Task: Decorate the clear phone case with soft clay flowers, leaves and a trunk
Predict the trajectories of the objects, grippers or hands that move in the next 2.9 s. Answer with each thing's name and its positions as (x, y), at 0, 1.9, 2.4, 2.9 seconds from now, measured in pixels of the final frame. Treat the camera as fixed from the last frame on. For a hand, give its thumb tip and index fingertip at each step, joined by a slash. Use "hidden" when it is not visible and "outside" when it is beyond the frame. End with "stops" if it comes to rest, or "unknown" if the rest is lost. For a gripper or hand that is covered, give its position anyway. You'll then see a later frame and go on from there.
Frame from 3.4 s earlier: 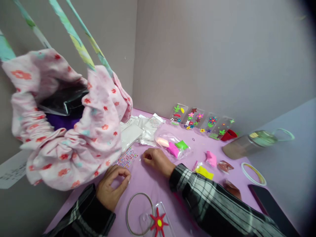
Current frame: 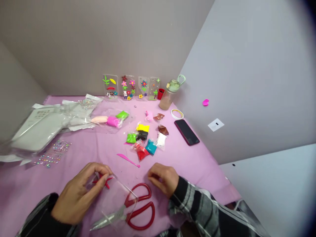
clear phone case with red clay flower: (114, 199) (120, 207) stops
left hand: (107, 175)/(107, 175) (134, 131)/(131, 132) (190, 236)/outside (135, 170)/(146, 155)

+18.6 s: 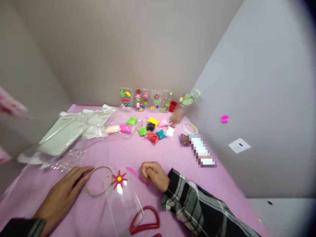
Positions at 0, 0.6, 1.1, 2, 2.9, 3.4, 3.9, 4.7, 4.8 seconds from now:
clear phone case with red clay flower: (124, 203) (124, 203) (123, 182) (123, 173) (127, 164) stops
bag of red clay: (153, 138) (153, 138) (153, 138) (153, 138) (143, 170) (146, 179) (143, 180) (141, 185) (142, 185)
pink plastic sculpting knife: (137, 176) (130, 175) (132, 172) (136, 165) stops
right hand: (144, 174)/(145, 178) (140, 175)/(137, 182) (129, 188)/(131, 182) (153, 149)/(152, 147) (143, 171)/(140, 166) (137, 180)/(135, 173) (136, 183)/(134, 173) (139, 185)/(130, 179) (139, 183)/(130, 177)

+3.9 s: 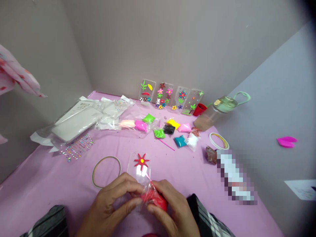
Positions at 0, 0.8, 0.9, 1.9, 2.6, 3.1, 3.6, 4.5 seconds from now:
bag of red clay: (155, 197) (150, 202) (151, 202) (156, 205) (156, 202) (151, 206) (149, 212) (147, 209)
left hand: (141, 197)/(147, 199) (141, 204)/(148, 204) (140, 205)/(146, 201) (144, 207)/(157, 207) (146, 207)/(147, 204) (143, 204)/(144, 204) (143, 202)/(152, 210) (143, 203)/(145, 209)
right hand: (148, 207)/(146, 189) (152, 214)/(140, 194) (153, 212)/(140, 191) (149, 208)/(144, 183) (151, 215)/(147, 185) (145, 224)/(145, 188) (142, 223)/(141, 189) (154, 210)/(148, 203)

